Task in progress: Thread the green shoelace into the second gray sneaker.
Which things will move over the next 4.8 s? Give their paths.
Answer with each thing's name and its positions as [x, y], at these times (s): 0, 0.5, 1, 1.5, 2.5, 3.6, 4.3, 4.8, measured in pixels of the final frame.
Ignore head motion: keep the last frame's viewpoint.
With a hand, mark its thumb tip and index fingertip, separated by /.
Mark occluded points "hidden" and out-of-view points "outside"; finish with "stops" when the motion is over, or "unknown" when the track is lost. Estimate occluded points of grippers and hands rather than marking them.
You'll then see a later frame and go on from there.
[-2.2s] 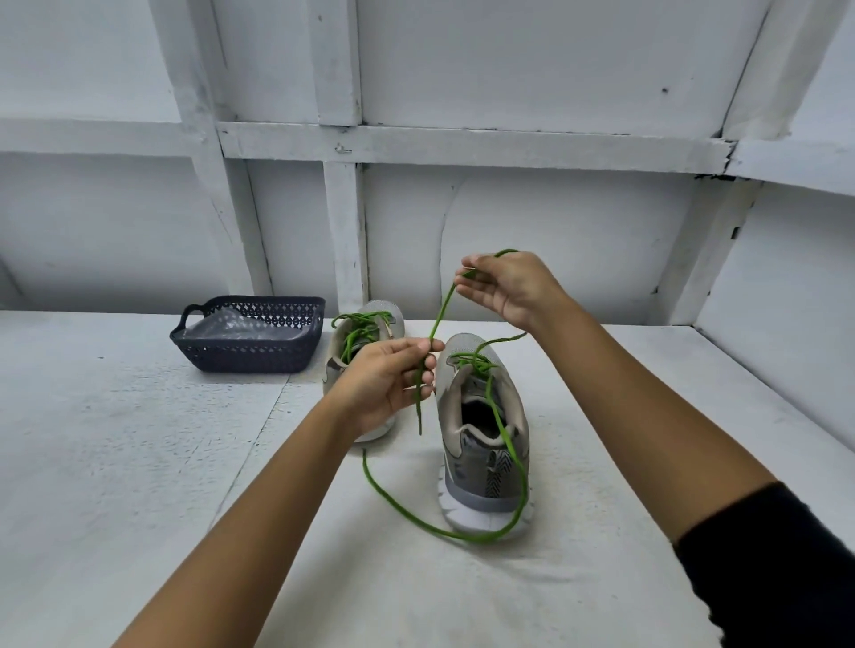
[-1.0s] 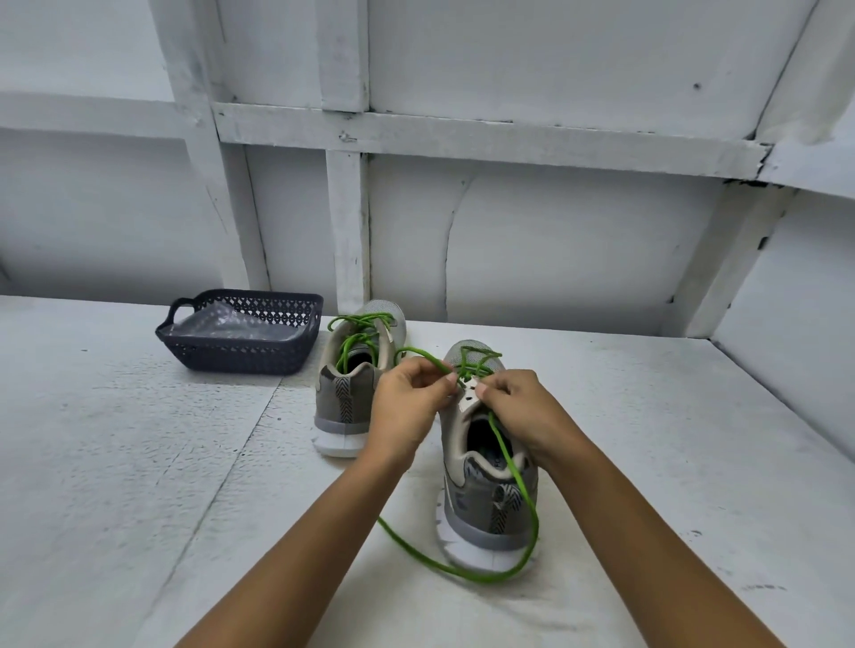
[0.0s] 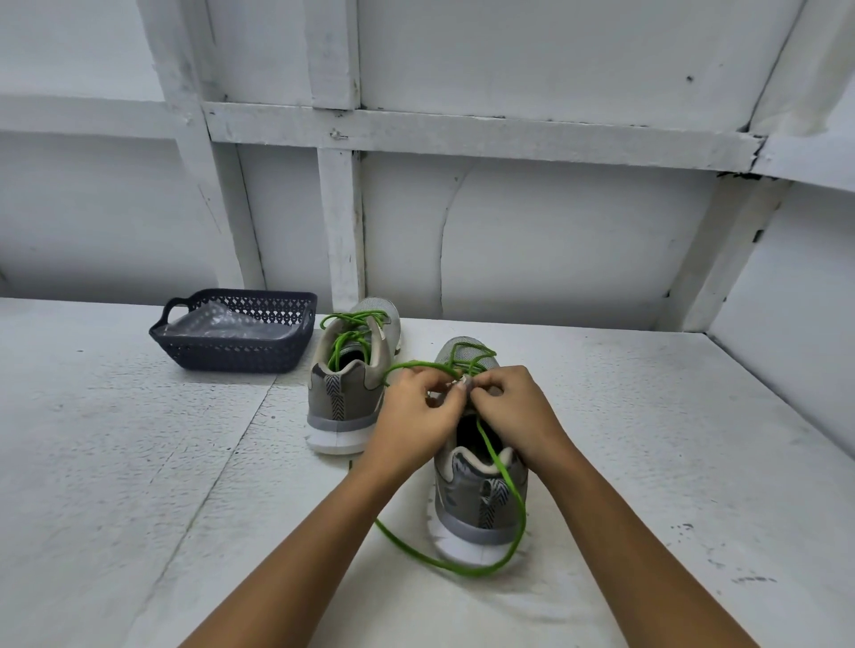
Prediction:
green shoelace: [465, 367] [464, 373] [467, 371] [476, 387] [468, 383] [489, 381] [483, 382] [493, 383]
left hand: [465, 379]/[461, 384] [448, 381]/[455, 402] [455, 387]/[458, 392] [449, 380]/[451, 380] [441, 385]/[449, 401] [539, 399]/[544, 424] [419, 259]/[441, 277] [518, 368]/[484, 403]
right hand: [469, 392]/[456, 398] [469, 394]/[468, 392] [473, 383]/[471, 386] [538, 364]/[528, 375] [461, 392]/[472, 390] [505, 286]/[503, 284] [503, 389]/[473, 381] [527, 363]/[522, 353]

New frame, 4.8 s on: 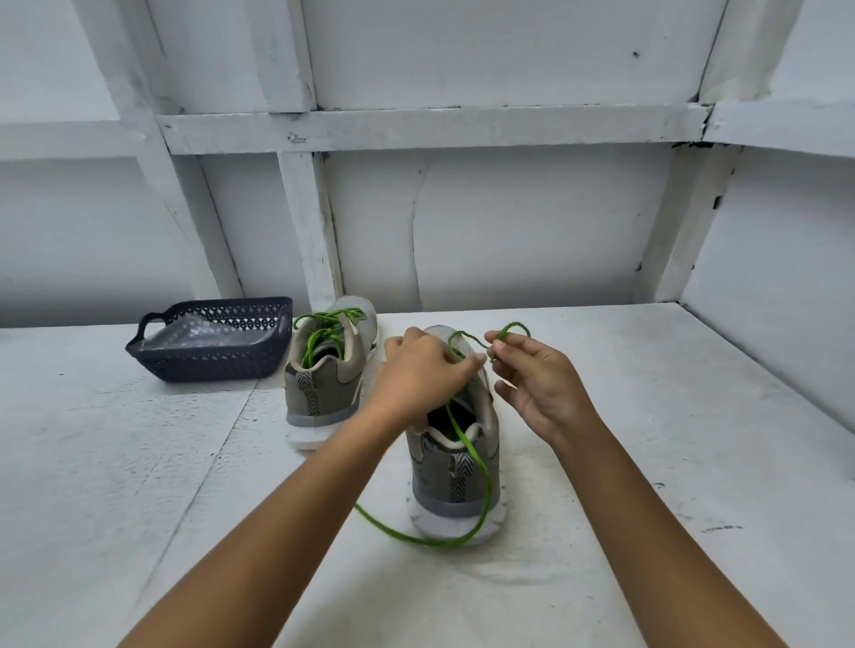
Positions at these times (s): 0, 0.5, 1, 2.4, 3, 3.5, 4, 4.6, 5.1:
green shoelace: [460, 367] [455, 368] [459, 366] [454, 376] [452, 370] [443, 373] [447, 393] [448, 381] [442, 370]
left hand: [483, 351]/[452, 387] [459, 374]/[461, 375] [459, 379]/[460, 380] [448, 367]/[444, 350] [384, 321]/[385, 331] [419, 341]/[438, 375] [425, 330]/[434, 370] [406, 311]/[431, 322] [412, 395]/[430, 380]
right hand: [491, 345]/[484, 336] [477, 369]/[479, 367] [480, 376]/[486, 393] [475, 371]/[467, 374] [479, 371]/[473, 365] [473, 369]/[452, 388] [496, 383]/[468, 412] [436, 267]/[424, 290] [457, 242]/[438, 247]

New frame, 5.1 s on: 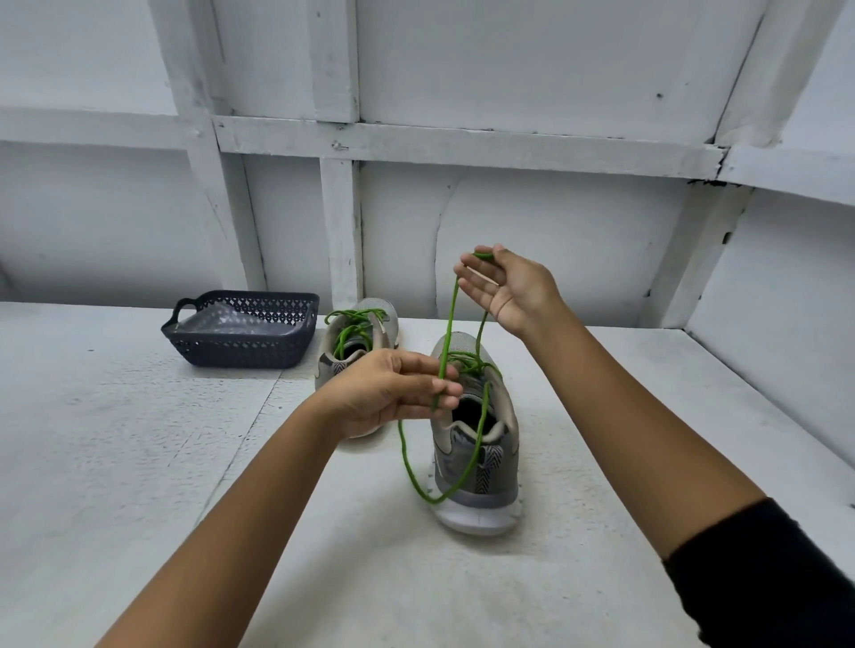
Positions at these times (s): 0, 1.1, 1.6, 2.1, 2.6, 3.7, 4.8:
green shoelace: [470, 367] [450, 361] [452, 359] [453, 358] [453, 361] [455, 366] [473, 381]
left hand: [444, 388]/[461, 376] [436, 366]/[437, 369] [442, 365]/[440, 369] [444, 368]/[447, 369] [443, 372]/[453, 380] [432, 373]/[440, 376] [443, 365]/[449, 370]
right hand: [490, 250]/[474, 253] [460, 378]/[467, 398] [459, 374]/[467, 399] [455, 371]/[452, 391] [461, 388]/[458, 403] [447, 375]/[451, 373] [500, 379]/[497, 385]

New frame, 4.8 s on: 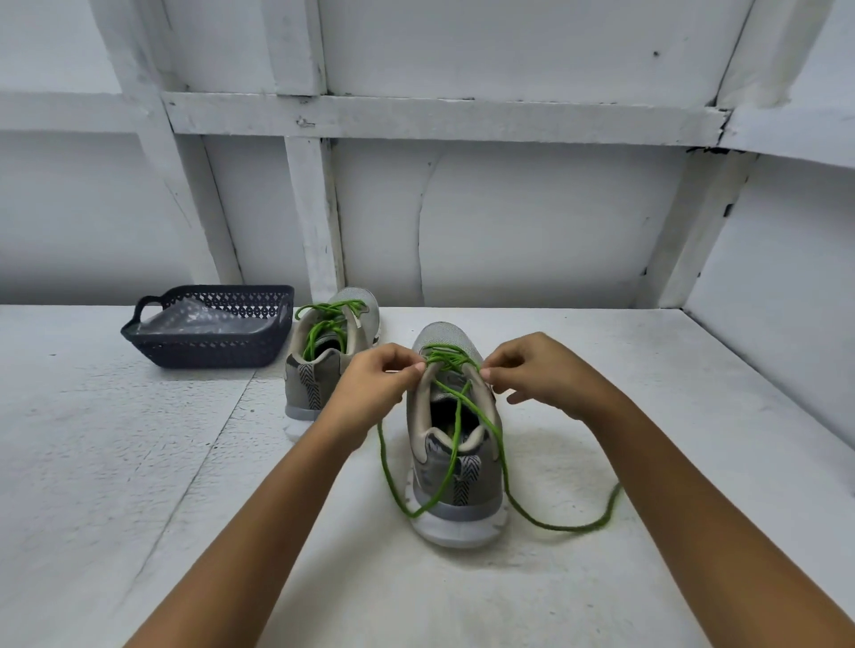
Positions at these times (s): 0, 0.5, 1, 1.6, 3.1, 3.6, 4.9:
left hand: [422, 360]/[429, 365] [408, 343]/[421, 352] [431, 348]/[434, 358] [429, 353]/[435, 360] [426, 340]/[433, 350] [430, 339]/[432, 345] [424, 344]/[428, 345]
right hand: [483, 374]/[480, 380] [488, 347]/[482, 363] [474, 350]/[471, 358] [463, 359]/[461, 369] [469, 352]/[464, 363] [462, 344]/[460, 348] [467, 347]/[461, 349]

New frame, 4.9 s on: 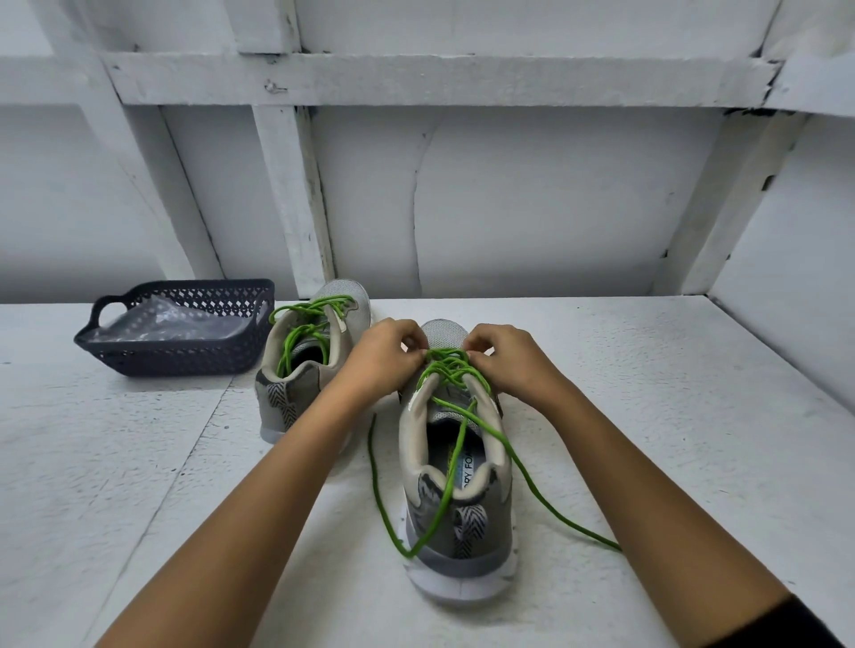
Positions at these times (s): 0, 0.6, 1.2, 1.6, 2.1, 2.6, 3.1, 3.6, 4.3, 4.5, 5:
left hand: [418, 348]/[424, 349] [440, 348]/[437, 352] [441, 348]/[438, 357] [441, 354]/[442, 361] [415, 350]/[417, 368] [444, 352]/[438, 367] [419, 351]/[408, 372] [424, 350]/[420, 365] [436, 357]/[437, 373] [408, 355]/[415, 364] [421, 354]/[421, 358]
right hand: [469, 351]/[462, 352] [451, 349]/[449, 351] [456, 355]/[454, 357] [458, 352]/[455, 359] [480, 356]/[479, 365] [456, 358]/[458, 372] [480, 365]/[489, 379] [475, 365]/[480, 379] [473, 364]/[469, 382] [485, 362]/[492, 376] [483, 362]/[482, 372]

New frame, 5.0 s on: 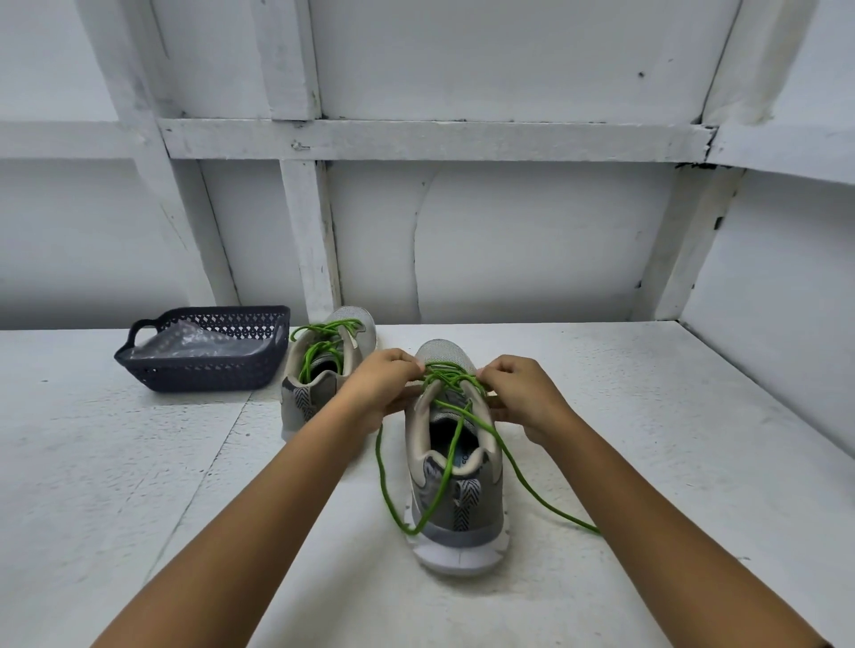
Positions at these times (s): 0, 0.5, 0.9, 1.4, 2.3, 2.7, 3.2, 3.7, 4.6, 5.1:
left hand: [424, 367]/[424, 369] [446, 374]/[444, 384] [411, 366]/[418, 377] [416, 359]/[416, 367] [401, 358]/[410, 366] [418, 356]/[423, 373] [437, 404]/[398, 337] [397, 410]/[372, 388] [408, 387]/[387, 384] [471, 404]/[450, 419]
right hand: [478, 374]/[476, 382] [463, 380]/[458, 388] [486, 375]/[495, 385] [491, 374]/[492, 381] [498, 369]/[491, 375] [487, 364]/[483, 376] [463, 409]/[486, 357] [508, 415]/[516, 384] [492, 388]/[497, 378] [467, 405]/[466, 419]

